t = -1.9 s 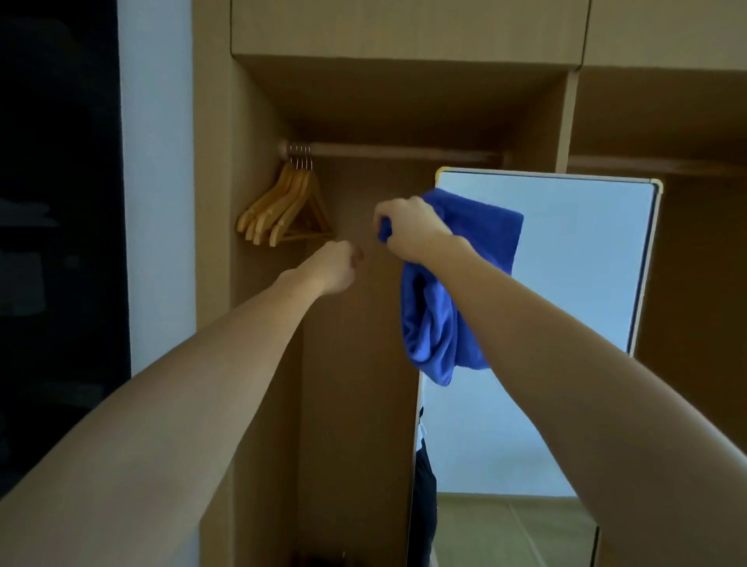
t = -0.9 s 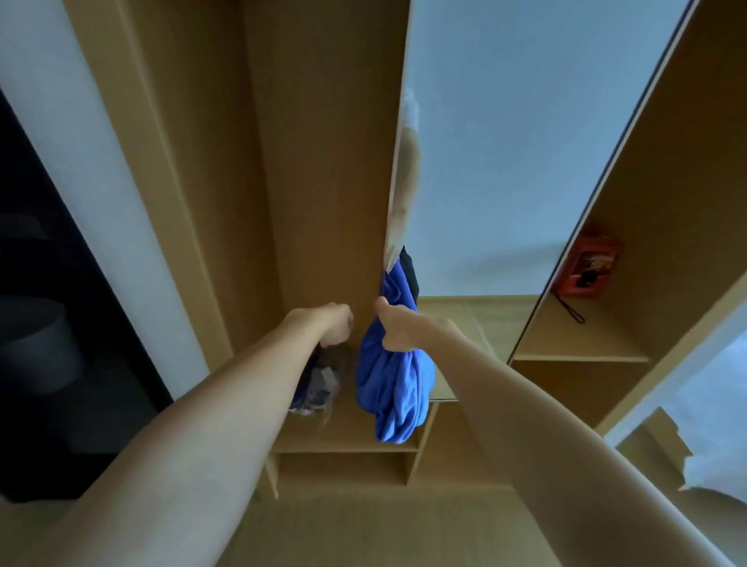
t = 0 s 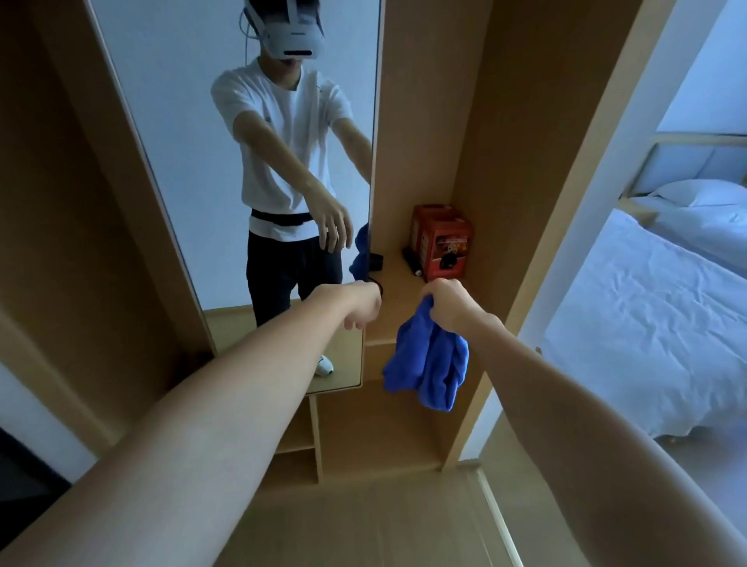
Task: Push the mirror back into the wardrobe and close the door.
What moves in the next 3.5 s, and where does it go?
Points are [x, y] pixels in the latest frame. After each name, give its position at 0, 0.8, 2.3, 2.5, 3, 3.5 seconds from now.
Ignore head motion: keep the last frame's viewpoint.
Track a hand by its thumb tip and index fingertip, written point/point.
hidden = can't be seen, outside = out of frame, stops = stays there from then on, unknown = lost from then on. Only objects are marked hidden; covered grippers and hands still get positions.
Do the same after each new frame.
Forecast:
blue towel: [427, 357] [439, 279] [432, 309] stops
full-length framed mirror: [259, 181] [259, 181] [259, 181] [259, 181] [259, 181] [275, 173]
left hand: [363, 308]/[370, 315] [428, 232]/[428, 236] [410, 259]/[411, 268] [400, 261]/[402, 269] [336, 213]/[336, 218] [327, 189]/[331, 191]
right hand: [447, 305]/[423, 308] [478, 250]/[461, 249] [436, 272]/[423, 273] [416, 258]/[408, 262] [391, 213]/[383, 211] [378, 196]/[376, 188]

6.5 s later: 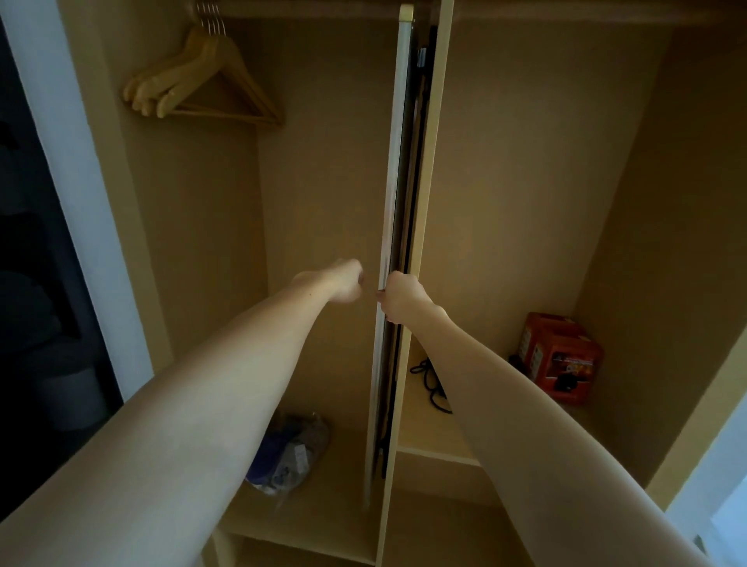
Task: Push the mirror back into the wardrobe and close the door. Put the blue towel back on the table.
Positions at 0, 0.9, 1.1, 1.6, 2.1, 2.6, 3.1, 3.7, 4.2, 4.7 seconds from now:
blue towel: [570, 432] [570, 432] [570, 432] [570, 432] [570, 432] [581, 404] [583, 411] [606, 418] outside outside
full-length framed mirror: [385, 281] [388, 276] [390, 279] [402, 341] [402, 341] [402, 341] [402, 341] [402, 341] hidden hidden
left hand: [351, 290]/[359, 285] [356, 279]/[359, 275] [353, 287]/[359, 278] [427, 355]/[430, 370] [492, 404]/[496, 415] [521, 410]/[521, 417] [527, 406]/[528, 414] [541, 402]/[543, 409] [698, 534]/[702, 543] outside
right hand: [385, 296]/[387, 297] [396, 286]/[396, 285] [401, 295]/[400, 296] [480, 386]/[476, 386] [535, 449]/[539, 451] [561, 437]/[568, 430] [540, 428]/[550, 438] [577, 430]/[584, 433] outside outside

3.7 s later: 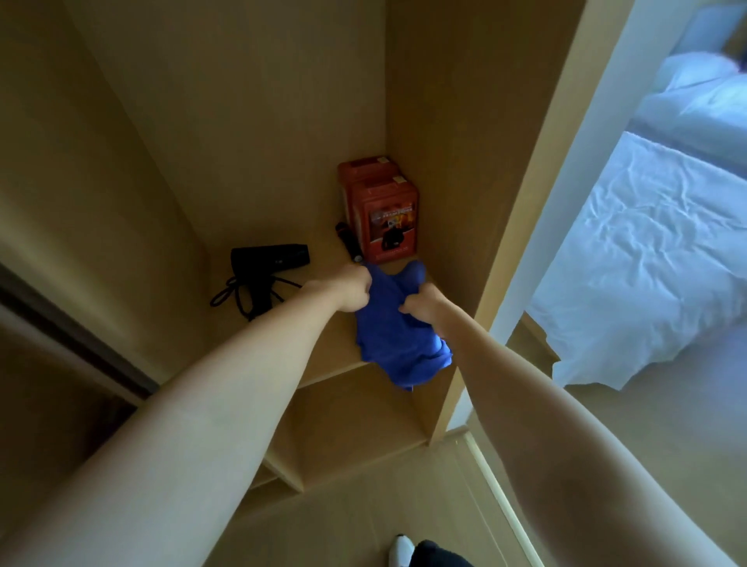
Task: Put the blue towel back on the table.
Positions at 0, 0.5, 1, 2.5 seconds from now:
blue towel: [399, 327] [533, 456] outside outside
left hand: [357, 291]/[359, 301] [511, 374]/[515, 379] outside outside
right hand: [401, 305]/[410, 301] [551, 416]/[542, 407] outside outside

